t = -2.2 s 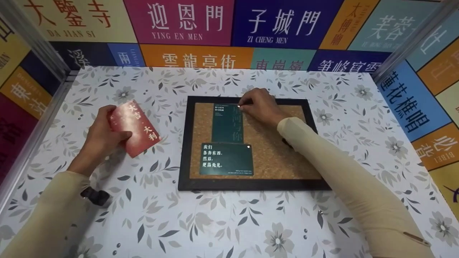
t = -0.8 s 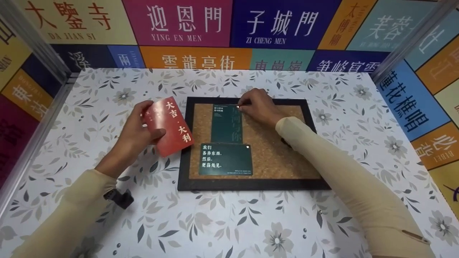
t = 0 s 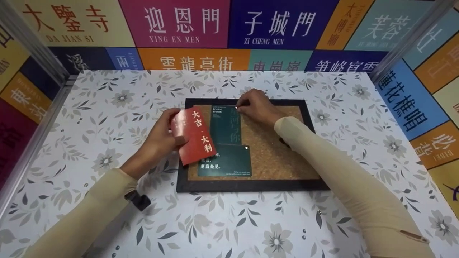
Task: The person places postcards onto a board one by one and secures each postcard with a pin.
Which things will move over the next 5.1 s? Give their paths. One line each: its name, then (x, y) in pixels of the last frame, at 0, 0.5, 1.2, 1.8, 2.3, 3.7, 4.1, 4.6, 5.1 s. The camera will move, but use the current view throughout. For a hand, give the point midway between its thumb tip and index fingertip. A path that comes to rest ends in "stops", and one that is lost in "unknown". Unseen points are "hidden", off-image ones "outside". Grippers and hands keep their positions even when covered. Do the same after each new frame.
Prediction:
red postcard: (193, 135) (206, 136) (223, 139) (238, 143) (243, 147) (262, 150) (266, 151) stops
left hand: (188, 122) (203, 122) (220, 125) (236, 129) (243, 132) (260, 139) (263, 139) stops
right hand: (241, 105) (242, 105) (242, 105) (242, 105) (242, 105) (241, 105) (242, 105) (243, 105) (259, 102)

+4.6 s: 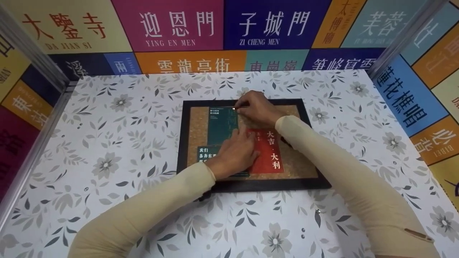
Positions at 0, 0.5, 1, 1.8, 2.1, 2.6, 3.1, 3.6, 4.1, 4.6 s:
left hand: (261, 139) (262, 140) (262, 140) (262, 142) (262, 142) (263, 141) (262, 146) (261, 151) (261, 151) unknown
right hand: (240, 106) (255, 103) (267, 110) (288, 134) (294, 146) (310, 168) (318, 201) (321, 213) (323, 213) (320, 206)

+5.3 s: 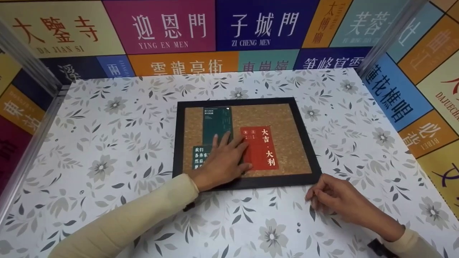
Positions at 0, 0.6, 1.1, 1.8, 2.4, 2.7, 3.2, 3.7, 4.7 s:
silver push pin: hidden hidden hidden (283, 134) (274, 129) (272, 129) (270, 128) (268, 127) (266, 128)
right hand: (318, 191) (304, 169) (291, 147) (286, 130) (278, 125) (276, 124) (273, 124) stops

